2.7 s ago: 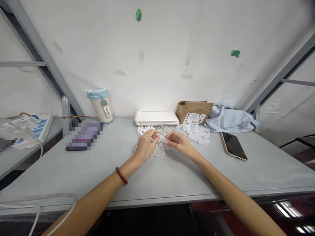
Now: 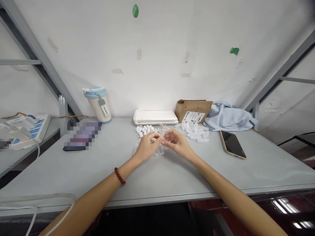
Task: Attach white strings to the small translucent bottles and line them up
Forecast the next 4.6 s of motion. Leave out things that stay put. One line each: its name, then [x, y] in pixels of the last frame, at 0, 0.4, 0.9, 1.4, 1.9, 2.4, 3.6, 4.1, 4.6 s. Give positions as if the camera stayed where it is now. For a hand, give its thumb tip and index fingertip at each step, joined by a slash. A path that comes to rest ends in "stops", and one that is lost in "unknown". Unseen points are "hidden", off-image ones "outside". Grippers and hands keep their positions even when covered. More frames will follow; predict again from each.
small translucent bottle: [163, 140] [164, 139] [166, 139] [166, 144] [166, 146] [165, 147] stops
left hand: [164, 137]/[163, 141] [162, 136]/[163, 136] [168, 146]/[168, 133] [167, 149]/[168, 138] [167, 152]/[167, 144] [167, 152]/[167, 145] [165, 154]/[167, 145] [154, 135]/[156, 133] [154, 139]/[158, 136]
right hand: [162, 142]/[165, 137] [164, 138]/[163, 136] [165, 137]/[165, 135] [167, 137]/[166, 140] [168, 143]/[166, 144] [168, 143]/[166, 145] [169, 143]/[166, 145] [171, 138]/[167, 137] [171, 139]/[163, 139]

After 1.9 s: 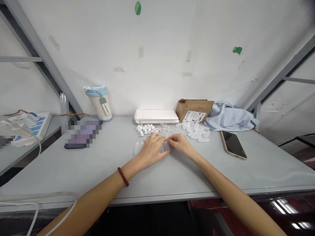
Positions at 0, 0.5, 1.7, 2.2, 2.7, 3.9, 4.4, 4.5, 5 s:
left hand: [168, 151]/[168, 143] [168, 151]/[167, 144] [166, 153]/[168, 145] [155, 134]/[157, 132] [155, 138]/[158, 135] [166, 152]/[169, 145] [168, 147]/[169, 137] [165, 142]/[167, 134] [163, 140]/[168, 134]
right hand: [169, 142]/[167, 144] [169, 142]/[166, 144] [169, 142]/[167, 144] [172, 137]/[168, 137] [172, 139]/[164, 138] [174, 136]/[169, 132] [173, 132]/[170, 129] [171, 133]/[168, 130] [168, 138]/[163, 132]

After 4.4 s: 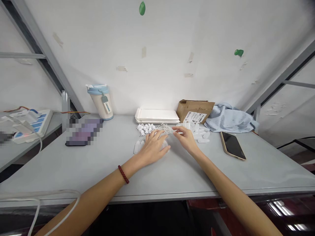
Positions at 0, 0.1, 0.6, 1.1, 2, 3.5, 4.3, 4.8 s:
small translucent bottle: hidden hidden hidden hidden [191, 134] [190, 133] [166, 138] [166, 138]
white string: hidden hidden [165, 135] [164, 132] [160, 131] [161, 133] [162, 134] [163, 135]
left hand: [168, 147]/[169, 137] [166, 142]/[167, 134] [164, 140]/[168, 134] [162, 138]/[165, 132] [158, 136]/[162, 131] [162, 135]/[161, 132] [164, 134]/[163, 136] [165, 135]/[163, 139]
right hand: [174, 132]/[171, 129] [171, 133]/[169, 130] [168, 138]/[163, 132] [171, 134]/[168, 133] [190, 134]/[189, 133] [193, 136]/[187, 133] [168, 142]/[165, 136] [167, 143]/[164, 133]

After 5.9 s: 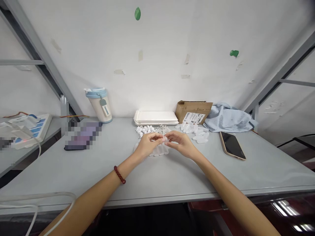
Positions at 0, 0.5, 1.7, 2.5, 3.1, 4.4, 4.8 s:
small translucent bottle: [166, 139] [166, 139] [170, 148] stops
white string: [163, 137] [164, 137] [169, 142] hidden hidden [167, 140] [167, 140]
left hand: [166, 139]/[165, 139] [165, 139]/[166, 140] [172, 152]/[172, 145] [171, 152]/[170, 146] [171, 153]/[169, 146] [160, 138]/[164, 144] [163, 137]/[165, 143]
right hand: [166, 143]/[164, 138] [165, 143]/[164, 139] [169, 143]/[168, 143] [170, 145]/[169, 145] [170, 144]/[169, 145] [194, 132]/[186, 126] [194, 130]/[188, 126]

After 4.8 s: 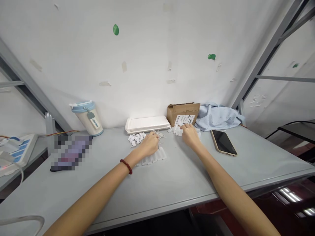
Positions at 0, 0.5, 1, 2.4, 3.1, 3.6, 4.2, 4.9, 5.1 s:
small translucent bottle: hidden [180, 133] [180, 134] [160, 142] [158, 144] [158, 145] [157, 143] [162, 142] [167, 141]
white string: [158, 136] [157, 134] [155, 131] [154, 141] [156, 141] [156, 141] [155, 140] [160, 136] [165, 135]
left hand: [155, 143]/[158, 149] [153, 138]/[160, 142] [152, 132]/[157, 131] [155, 142]/[153, 140] [155, 142]/[156, 141] [157, 144]/[156, 140] [156, 143]/[153, 137] [162, 147]/[163, 136] [165, 145]/[167, 135]
right hand: [186, 132]/[180, 129] [187, 136]/[180, 134] [187, 137]/[179, 135] [160, 145]/[158, 140] [158, 149]/[155, 141] [157, 148]/[156, 139] [158, 146]/[156, 140] [161, 140]/[162, 137] [165, 137]/[166, 135]

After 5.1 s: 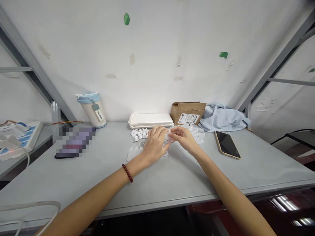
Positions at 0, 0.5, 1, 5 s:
small translucent bottle: [170, 138] [171, 147] [169, 149] [168, 144]
white string: [169, 132] hidden hidden [166, 138]
left hand: [168, 142]/[171, 132] [173, 151]/[172, 142] [171, 153]/[170, 145] [136, 148]/[140, 151]
right hand: [168, 134]/[169, 132] [172, 144]/[172, 146] [171, 146]/[170, 149] unknown

